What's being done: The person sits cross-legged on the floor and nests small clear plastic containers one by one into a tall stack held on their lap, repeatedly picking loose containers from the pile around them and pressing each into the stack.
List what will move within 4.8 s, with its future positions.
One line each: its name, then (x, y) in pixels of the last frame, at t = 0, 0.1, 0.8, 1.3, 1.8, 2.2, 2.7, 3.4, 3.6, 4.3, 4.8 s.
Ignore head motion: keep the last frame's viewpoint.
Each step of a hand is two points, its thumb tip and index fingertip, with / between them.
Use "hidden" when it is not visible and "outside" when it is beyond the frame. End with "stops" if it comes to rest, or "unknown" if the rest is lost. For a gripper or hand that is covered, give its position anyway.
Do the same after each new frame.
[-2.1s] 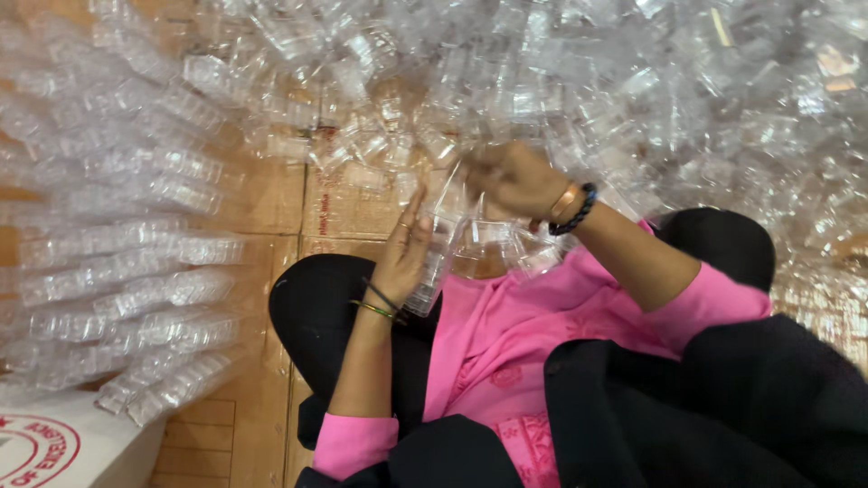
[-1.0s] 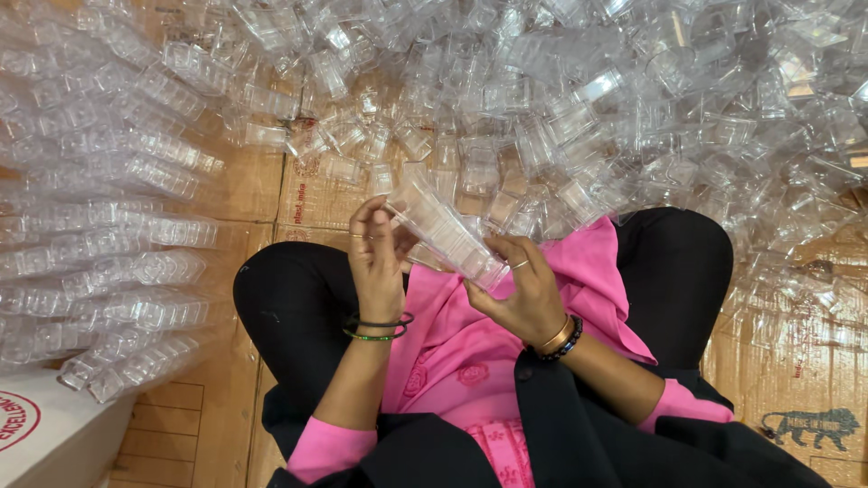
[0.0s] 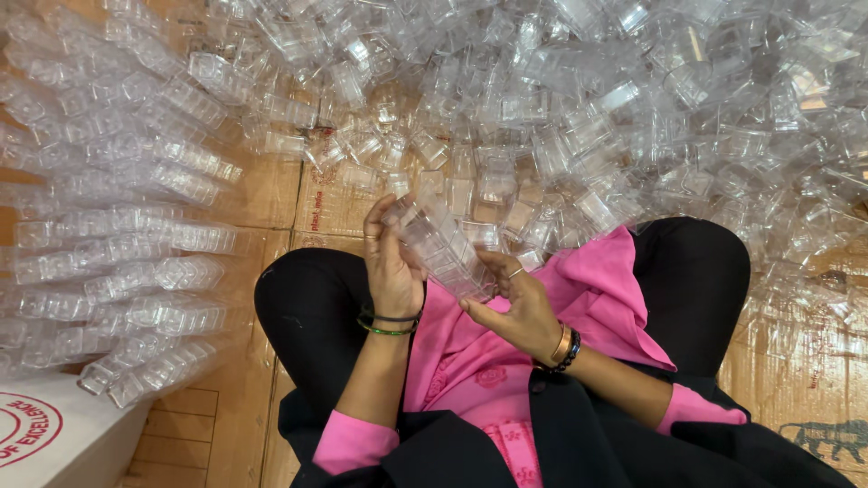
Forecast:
stack of clear plastic containers: (441, 248) (441, 246) (437, 247) (259, 362) (220, 361) (205, 360) stops
stack of clear plastic containers: hidden hidden hidden hidden hidden hidden hidden (446, 274) (473, 290) (456, 279) (467, 278)
left hand: (385, 219)/(386, 192) (374, 226)/(393, 194) (395, 229)/(391, 194) (228, 359)/(250, 338) (226, 346)/(248, 335) (267, 288)/(252, 282) (506, 297)/(482, 240) (462, 287)/(448, 243) (485, 303)/(468, 246) (442, 234)/(454, 253) (435, 270)/(460, 258)
right hand: (465, 305)/(477, 255) (466, 302)/(482, 251) (459, 305)/(477, 259) (429, 254)/(433, 220) (403, 226)/(397, 180) (400, 215)/(391, 204) (563, 210)/(556, 194) (520, 206)/(513, 193) (474, 273)/(467, 266) (481, 229)/(477, 228) (518, 264)/(509, 255)

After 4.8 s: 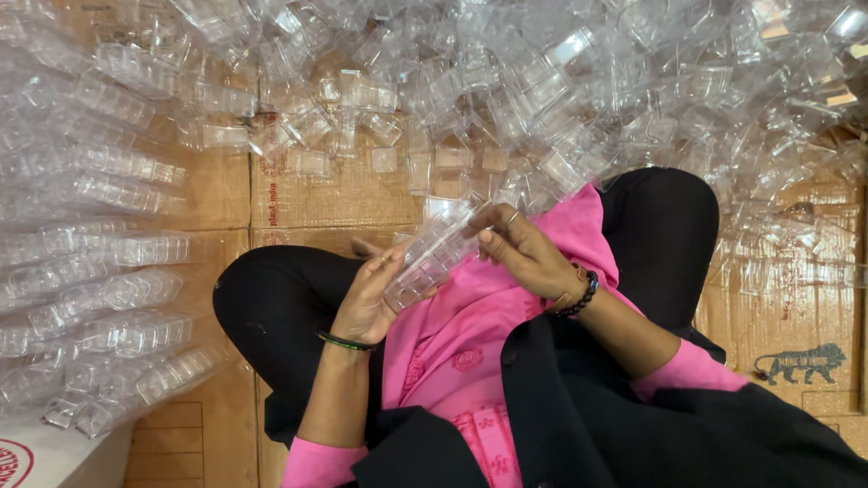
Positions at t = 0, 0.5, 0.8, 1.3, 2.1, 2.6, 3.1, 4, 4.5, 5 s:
stack of clear plastic containers: (434, 258) (437, 257) (435, 232) (482, 190) (432, 241) (418, 210) (429, 222) (417, 214) (200, 462) (180, 396)
left hand: (398, 254)/(425, 238) (397, 251)/(432, 245) (410, 252)/(414, 222) (344, 198)/(341, 179) (404, 218)/(394, 185) (434, 249)/(401, 197) (421, 260)/(389, 206) (421, 287)/(339, 202) (242, 412)/(241, 413) (217, 358)/(214, 364)
right hand: (484, 237)/(475, 228) (470, 256)/(478, 204) (469, 255)/(473, 179) (478, 215)/(482, 142) (458, 251)/(432, 191) (477, 189)/(470, 108) (479, 238)/(466, 164) (440, 246)/(436, 179) (324, 212)/(317, 172) (263, 155)/(235, 142)

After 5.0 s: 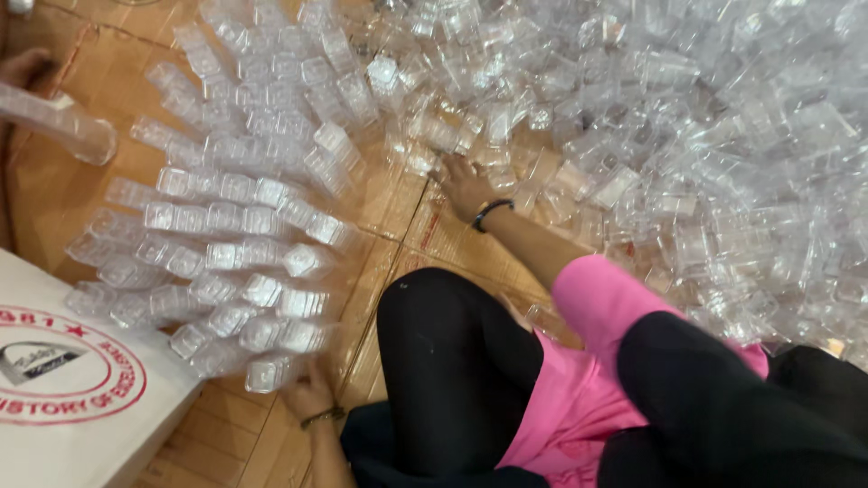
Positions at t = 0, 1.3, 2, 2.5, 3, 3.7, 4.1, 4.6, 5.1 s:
stack of clear plastic containers: hidden hidden hidden hidden (571, 346) (527, 337) (509, 370) (490, 348) (602, 352)
left hand: (312, 347)/(301, 350) (488, 184)/(454, 163) (519, 239)/(508, 226) (566, 259)/(547, 226) (580, 353)/(556, 301) (533, 309)/(526, 273) (533, 351)/(517, 302) (470, 304)/(499, 288) (602, 320)/(593, 278)
right hand: (444, 187)/(427, 168) (589, 324)/(600, 306) (662, 287)/(651, 284) (697, 310)/(693, 306) (606, 331)/(588, 312) (558, 291)/(549, 289) (560, 290)/(554, 287) (510, 252)/(519, 246) (630, 293)/(617, 307)

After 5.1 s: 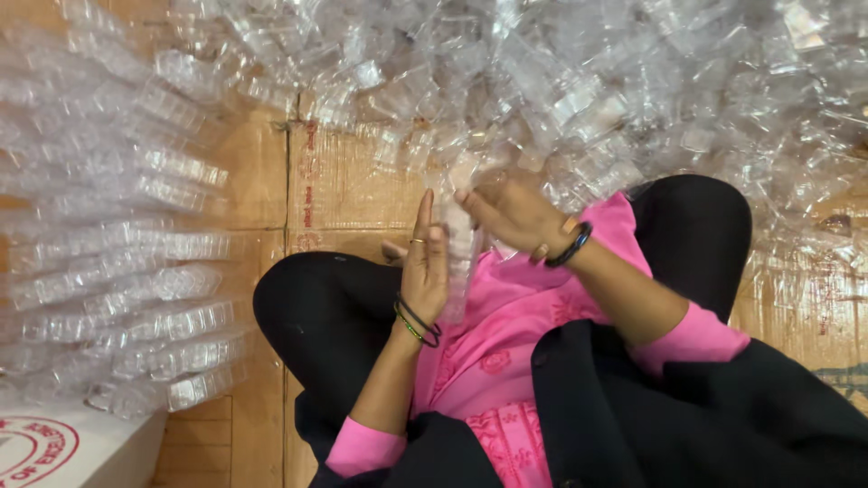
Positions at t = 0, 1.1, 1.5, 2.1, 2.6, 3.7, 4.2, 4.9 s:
stack of clear plastic containers: (457, 258) (425, 231) (422, 244) (410, 245) (432, 246) (196, 391) stops
left hand: (439, 229)/(425, 192) (331, 226)/(347, 207) (355, 239)/(415, 200) (336, 234)/(340, 198) (366, 214)/(405, 187) (343, 107)/(300, 91) (427, 156)/(400, 172) (488, 271)/(464, 211)
right hand: (463, 193)/(474, 209) (480, 278)/(496, 243) (472, 295)/(467, 284) (459, 318)/(477, 264) (454, 313)/(460, 259) (383, 159)/(377, 146) (514, 170)/(510, 164) (470, 243)/(464, 235)

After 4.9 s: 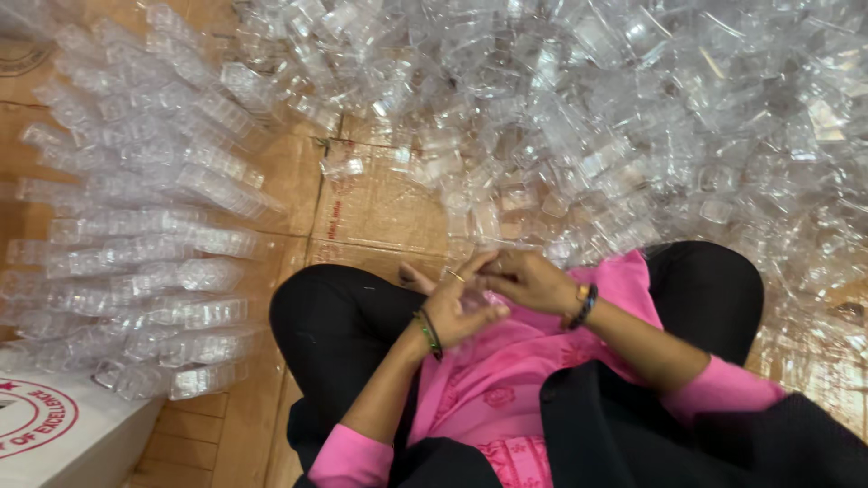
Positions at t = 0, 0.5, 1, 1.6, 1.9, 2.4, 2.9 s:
stack of clear plastic containers: (473, 294) (371, 214) (407, 229) (377, 219) (351, 201) (414, 236) (438, 210)
left hand: (499, 307)/(483, 247) (334, 168)/(378, 175) (423, 213)/(406, 169) (353, 183)/(391, 180) (312, 180)/(345, 159) (397, 190)/(413, 170) (384, 182)/(413, 146)
right hand: (485, 278)/(479, 269) (450, 186)/(441, 165) (428, 173)/(428, 160) (313, 180)/(347, 179) (313, 146)/(312, 136) (423, 163)/(413, 159) (473, 266)/(468, 224)

